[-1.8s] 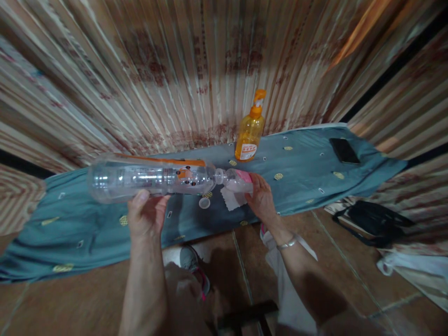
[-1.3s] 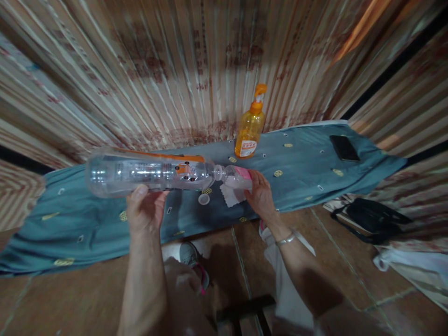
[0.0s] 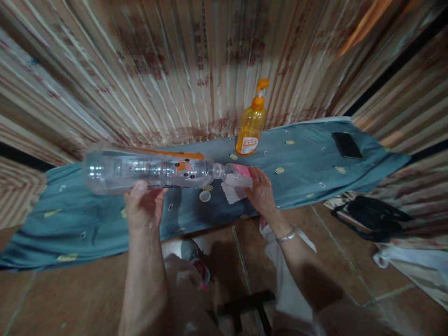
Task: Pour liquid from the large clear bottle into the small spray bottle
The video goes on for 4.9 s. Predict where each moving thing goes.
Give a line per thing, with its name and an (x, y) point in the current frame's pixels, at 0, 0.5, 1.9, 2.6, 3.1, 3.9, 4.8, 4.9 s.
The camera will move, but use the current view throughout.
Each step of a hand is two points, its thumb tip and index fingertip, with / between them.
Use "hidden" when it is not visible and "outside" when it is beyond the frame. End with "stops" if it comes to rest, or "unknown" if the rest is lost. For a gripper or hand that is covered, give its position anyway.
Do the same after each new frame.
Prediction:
large clear bottle with orange label: (149, 171) (148, 171) (148, 170) (147, 169) (147, 167) (147, 164) (149, 159) (149, 159)
left hand: (151, 180)/(144, 181) (150, 180)/(142, 169) (150, 180)/(142, 175) (150, 178)/(141, 165) (153, 177)/(146, 169) (159, 172)/(145, 152) (170, 168)/(146, 146) (171, 167)/(141, 141)

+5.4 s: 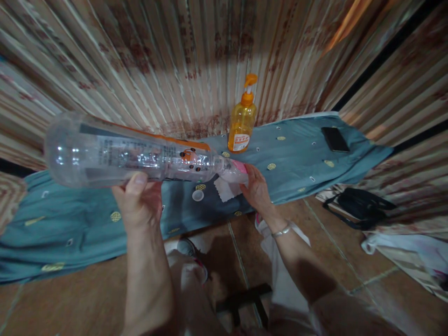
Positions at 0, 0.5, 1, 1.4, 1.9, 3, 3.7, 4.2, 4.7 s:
large clear bottle with orange label: (133, 156) (133, 152) (131, 146) (132, 141) (132, 138) (135, 135) (134, 132) stops
left hand: (159, 166)/(129, 138) (159, 165)/(131, 136) (160, 163)/(135, 134) (161, 158)/(149, 148) (163, 159)/(141, 124) (163, 158)/(128, 118) (163, 155)/(135, 119) (156, 156)/(137, 122) (156, 149)/(130, 123)

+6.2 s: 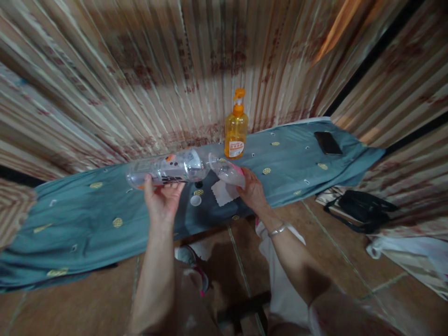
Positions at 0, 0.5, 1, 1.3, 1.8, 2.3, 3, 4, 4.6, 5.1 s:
large clear bottle with orange label: (170, 170) (176, 177) (164, 183) (157, 184) (150, 182) (150, 182) (145, 180) stops
small clear bottle with pink label: (229, 172) (234, 171) (234, 169) (234, 169) (234, 169) (235, 168) (233, 169) (223, 171) (219, 172) (207, 176)
white paper tissue: (225, 192) (225, 192) (225, 192) (225, 192) (225, 192) (225, 192) (225, 192) (225, 192) (233, 187) (231, 186)
left hand: (148, 171)/(158, 167) (152, 187)/(170, 181) (153, 193)/(173, 182) (151, 194)/(174, 182) (149, 193)/(171, 184) (150, 198)/(173, 186) (215, 196)/(205, 185) (234, 183)/(217, 172) (234, 179)/(218, 169) (220, 186)/(204, 176)
right hand: (239, 186)/(238, 168) (238, 183)/(241, 167) (229, 182)/(235, 170) (230, 183)/(236, 170) (229, 182)/(236, 171) (230, 183)/(237, 171) (226, 182)/(236, 168) (232, 186)/(233, 169) (240, 182)/(238, 169) (245, 183)/(244, 182)

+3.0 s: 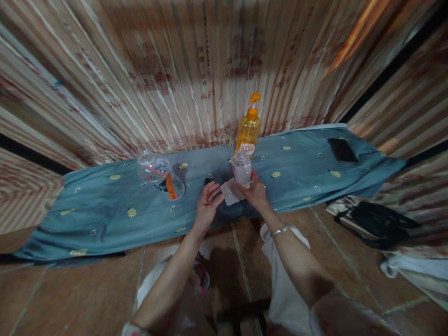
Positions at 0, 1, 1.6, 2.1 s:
small clear bottle with pink label: (242, 170) (233, 172) (229, 172) (217, 175)
left hand: (224, 195)/(214, 184) (243, 183)/(226, 172) (243, 180)/(227, 169) (229, 186)/(213, 175)
right hand: (234, 183)/(245, 170) (240, 187)/(242, 170) (249, 183)/(246, 170) (253, 185)/(252, 184)

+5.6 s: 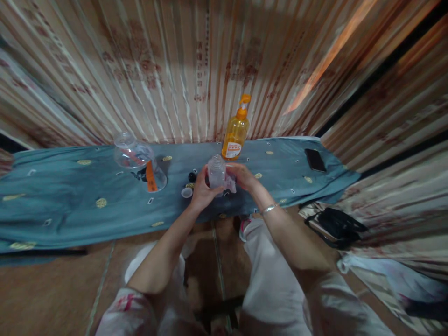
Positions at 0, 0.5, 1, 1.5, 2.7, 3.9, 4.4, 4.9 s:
right hand: (220, 168)/(222, 169) (228, 173)/(224, 167) (225, 183)/(222, 176) (223, 187)/(220, 177) (223, 186)/(219, 176) (223, 192)/(216, 183) (223, 191)/(222, 182) (222, 192)/(220, 183)

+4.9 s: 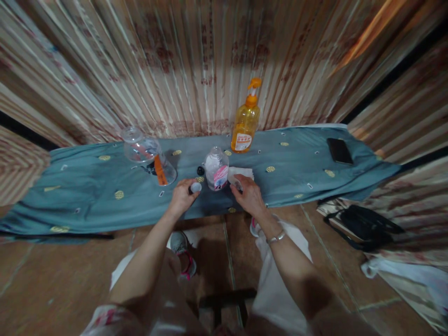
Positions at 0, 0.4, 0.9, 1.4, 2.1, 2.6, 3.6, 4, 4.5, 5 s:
black bottle cap: (200, 171) (200, 171) (198, 170) (199, 178) (224, 168) (213, 142) (209, 147) stops
left hand: (197, 191)/(197, 184) (199, 181)/(195, 171) (200, 174)/(200, 168) (204, 184)/(198, 170) (223, 186)/(217, 163) (227, 174)/(211, 154) (228, 172)/(216, 157) stops
right hand: (231, 185)/(229, 176) (231, 185)/(230, 177) (233, 182)/(231, 173) (227, 183)/(224, 174) (230, 179)/(225, 166) (227, 156)/(213, 151) (218, 158)/(216, 157) (221, 162)/(215, 160) (217, 163)/(218, 154) (215, 160)/(220, 154)

